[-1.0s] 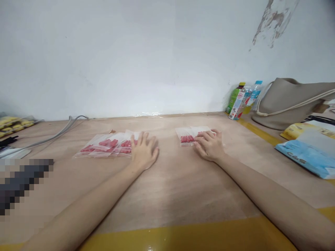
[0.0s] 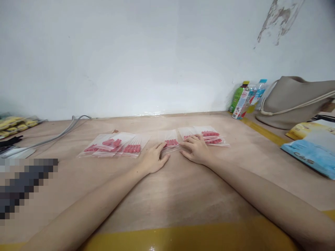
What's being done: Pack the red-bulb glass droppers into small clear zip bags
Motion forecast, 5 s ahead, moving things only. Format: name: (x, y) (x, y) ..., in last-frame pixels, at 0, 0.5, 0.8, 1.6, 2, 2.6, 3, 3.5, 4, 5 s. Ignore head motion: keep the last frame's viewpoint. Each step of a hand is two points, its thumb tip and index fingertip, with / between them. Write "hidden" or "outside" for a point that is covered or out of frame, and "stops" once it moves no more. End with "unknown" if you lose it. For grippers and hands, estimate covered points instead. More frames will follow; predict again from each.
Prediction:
clear zip bag of red-bulb droppers: (170, 140) (169, 140) (170, 140) (167, 140) (169, 140) (169, 140) (170, 141) (195, 134) (208, 131) (208, 131)
clear zip bag of red-bulb droppers: (132, 145) (132, 145) (132, 145) (132, 145) (132, 145) (132, 145) (132, 145) (137, 145) (166, 143) (169, 141)
left hand: (169, 153)/(168, 142) (164, 153)/(169, 147) (162, 150)/(165, 149) (174, 148)/(174, 149) (168, 147)/(168, 148) (160, 148)/(157, 150) (162, 151)/(161, 144) (153, 148)/(147, 145) (160, 148)/(161, 139) (164, 153)/(169, 147)
right hand: (183, 150)/(179, 144) (181, 144)/(178, 146) (183, 142)/(179, 146) (177, 146)/(177, 148) (181, 144)/(181, 146) (182, 143)/(182, 145) (182, 145)/(177, 147) (208, 139)/(203, 136) (181, 155)/(178, 148) (181, 146)/(180, 149)

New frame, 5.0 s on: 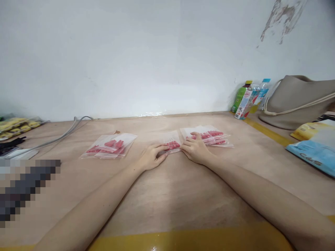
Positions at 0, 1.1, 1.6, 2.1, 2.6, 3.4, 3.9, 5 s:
clear zip bag of red-bulb droppers: (171, 142) (171, 141) (170, 142) (173, 141) (211, 132) stops
clear zip bag of red-bulb droppers: (115, 142) (115, 142) (115, 142) (116, 142) (131, 143) (166, 142) (169, 142) (167, 143)
left hand: (166, 154)/(171, 148) (168, 149)/(168, 151) (163, 150)/(159, 152) (147, 141)/(144, 132) (155, 147)/(151, 141) (169, 152)/(172, 143) (164, 150)/(165, 152) (174, 151)/(175, 151)
right hand: (183, 147)/(182, 150) (182, 146)/(182, 148) (183, 145)/(183, 148) (184, 144)/(178, 145) (223, 139)/(218, 134) (180, 146)/(179, 145) (182, 147)/(182, 148) (176, 151)/(176, 151)

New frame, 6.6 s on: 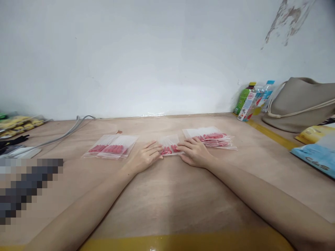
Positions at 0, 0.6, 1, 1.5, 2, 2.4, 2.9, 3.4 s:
clear zip bag of red-bulb droppers: (169, 146) (196, 134) (216, 133) (222, 133) stops
clear zip bag of red-bulb droppers: (116, 146) (120, 145) (152, 144) (163, 146) (172, 142) (171, 141) stops
left hand: (163, 157)/(164, 154) (135, 142)/(124, 144) (157, 144)/(156, 136) (167, 157)/(164, 141) (166, 152)/(165, 143) (168, 149)/(170, 150) (173, 153)/(173, 150) (174, 150)/(176, 151)
right hand: (181, 154)/(178, 152) (205, 137)/(200, 136) (211, 145)/(209, 139) (171, 162)/(167, 152) (180, 154)/(175, 146) (182, 152)/(177, 147) (182, 148)/(180, 151) (177, 150)/(176, 151)

